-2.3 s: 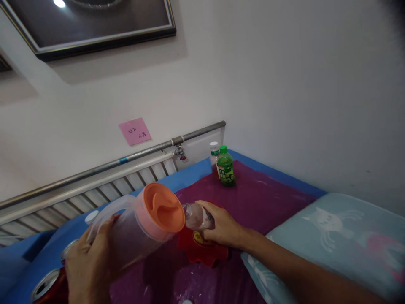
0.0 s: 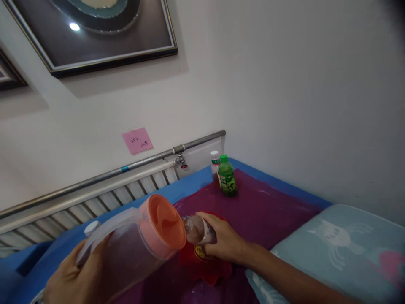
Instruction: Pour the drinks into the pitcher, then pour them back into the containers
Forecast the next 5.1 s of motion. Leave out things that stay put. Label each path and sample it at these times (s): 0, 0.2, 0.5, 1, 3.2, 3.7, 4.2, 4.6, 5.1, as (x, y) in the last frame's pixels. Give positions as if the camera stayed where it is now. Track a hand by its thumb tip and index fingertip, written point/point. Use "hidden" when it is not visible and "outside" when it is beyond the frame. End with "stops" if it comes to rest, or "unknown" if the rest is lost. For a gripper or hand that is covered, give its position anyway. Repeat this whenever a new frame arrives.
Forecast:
clear plastic bottle with white label: (199, 230) (200, 231) (201, 230) (201, 230) (206, 222) (209, 219) (212, 217) (211, 215) (206, 219)
white bottle cap: outside outside outside outside outside outside outside outside (205, 209)
right hand: (209, 248)/(193, 215) (209, 247)/(194, 215) (211, 247)/(195, 215) (211, 246)/(195, 215) (210, 232)/(202, 206) (213, 230)/(204, 204) (215, 224)/(207, 201) (213, 228)/(207, 204) (213, 235)/(204, 210)

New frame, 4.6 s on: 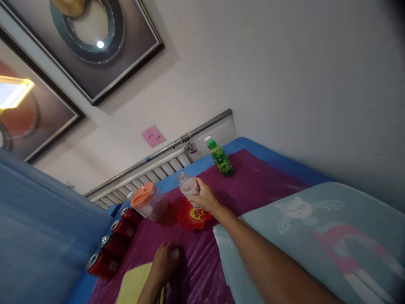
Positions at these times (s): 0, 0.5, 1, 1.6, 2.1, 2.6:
clear plastic bottle with white label: (190, 189) (184, 191) (187, 193) (193, 185) (226, 166) (229, 168)
white bottle cap: (175, 253) (172, 184) (176, 185) (183, 175) (223, 151) (225, 153)
left hand: (176, 260)/(182, 249) (174, 182)/(170, 181) (181, 185)/(176, 182) (180, 176)/(173, 169) (185, 220)/(187, 215) (181, 221)/(185, 217)
right hand: (189, 197)/(189, 182) (188, 201)/(184, 186) (191, 202)/(186, 186) (193, 195)/(191, 179) (220, 171)/(230, 158) (221, 171)/(232, 158)

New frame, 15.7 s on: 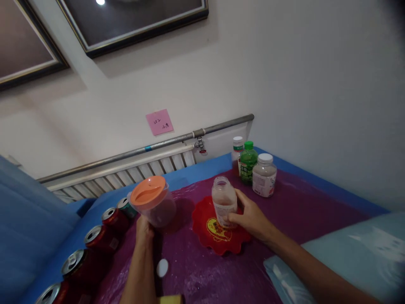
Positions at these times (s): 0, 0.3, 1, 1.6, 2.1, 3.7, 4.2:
clear plastic bottle with pale label: (225, 203) (226, 201) (222, 205) (217, 210) (217, 214) hidden hidden
white bottle cap: (163, 268) (163, 268) (173, 242) (214, 204) (213, 204) hidden hidden
right hand: (227, 215)/(221, 190) (226, 213)/(221, 190) (227, 220)/(218, 191) (227, 226)/(214, 195) (225, 234)/(212, 207) unknown

